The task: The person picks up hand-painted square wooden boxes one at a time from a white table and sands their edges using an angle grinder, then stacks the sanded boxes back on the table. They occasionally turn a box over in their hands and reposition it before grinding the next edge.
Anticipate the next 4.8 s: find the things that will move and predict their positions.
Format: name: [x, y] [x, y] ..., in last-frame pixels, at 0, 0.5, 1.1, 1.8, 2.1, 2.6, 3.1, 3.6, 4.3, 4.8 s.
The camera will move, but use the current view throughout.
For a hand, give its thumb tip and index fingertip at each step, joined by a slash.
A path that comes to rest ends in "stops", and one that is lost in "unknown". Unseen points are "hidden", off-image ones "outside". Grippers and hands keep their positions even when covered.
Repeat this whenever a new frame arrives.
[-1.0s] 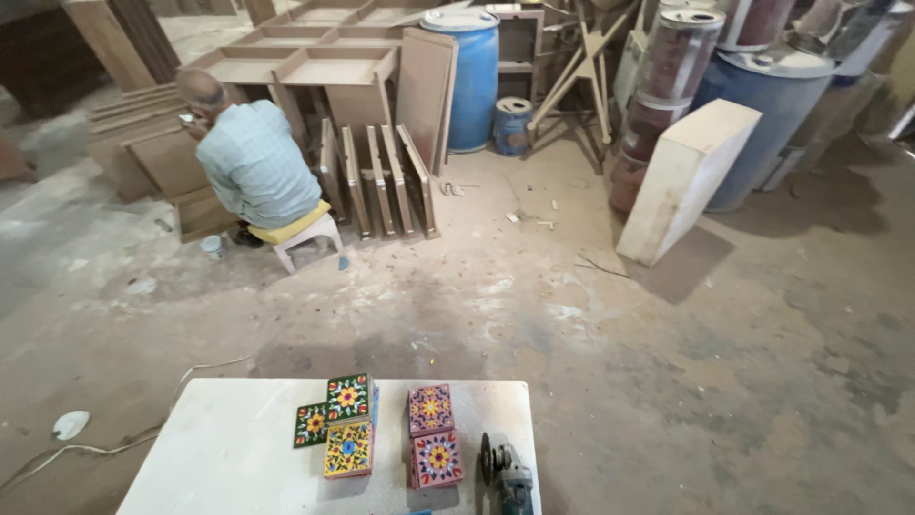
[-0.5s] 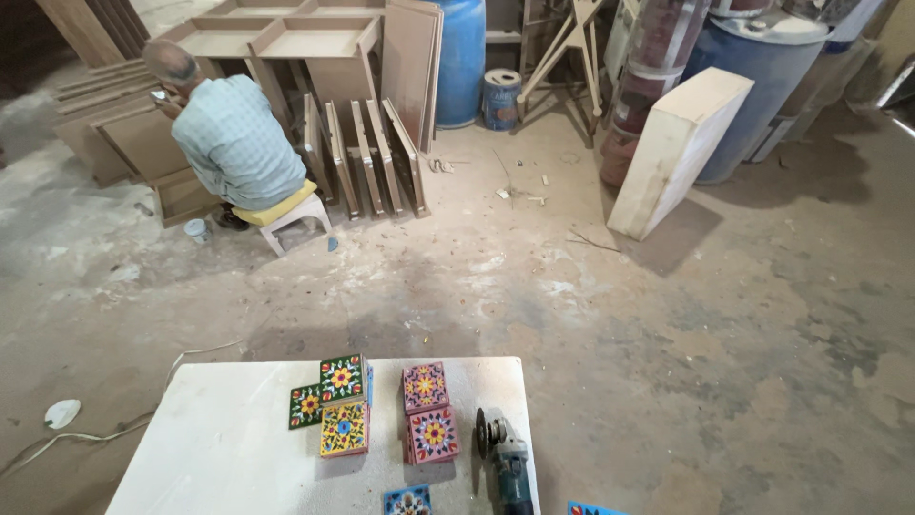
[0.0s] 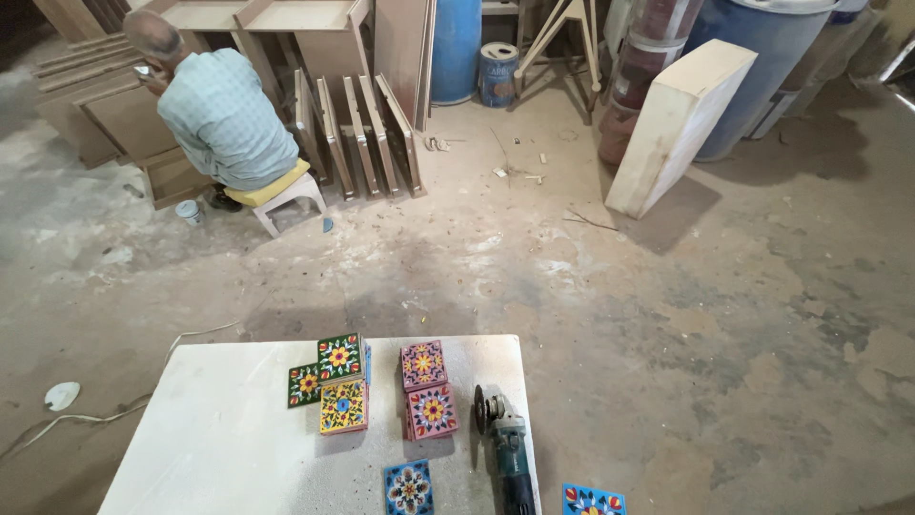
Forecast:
blue square tile with yellow flower: hidden outside outside [544, 499] [513, 505] [489, 509] [487, 512] outside [534, 514] outside

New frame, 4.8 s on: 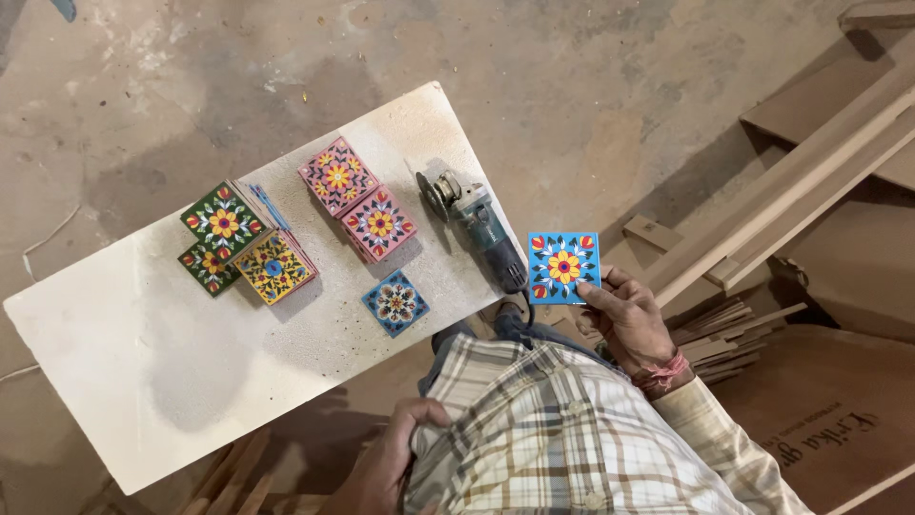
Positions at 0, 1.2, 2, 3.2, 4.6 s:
blue square tile with yellow flower: [563, 267] [570, 278] [565, 286] [488, 312] [392, 299]
left hand: [444, 493]/[440, 409] [423, 497]/[431, 395] [349, 385]/[328, 368] [531, 341]/[455, 260] [383, 297]/[370, 281]
right hand: [585, 284]/[579, 280] [588, 296]/[581, 285] [583, 303]/[575, 289] [534, 327]/[518, 300] [472, 256]/[496, 204]

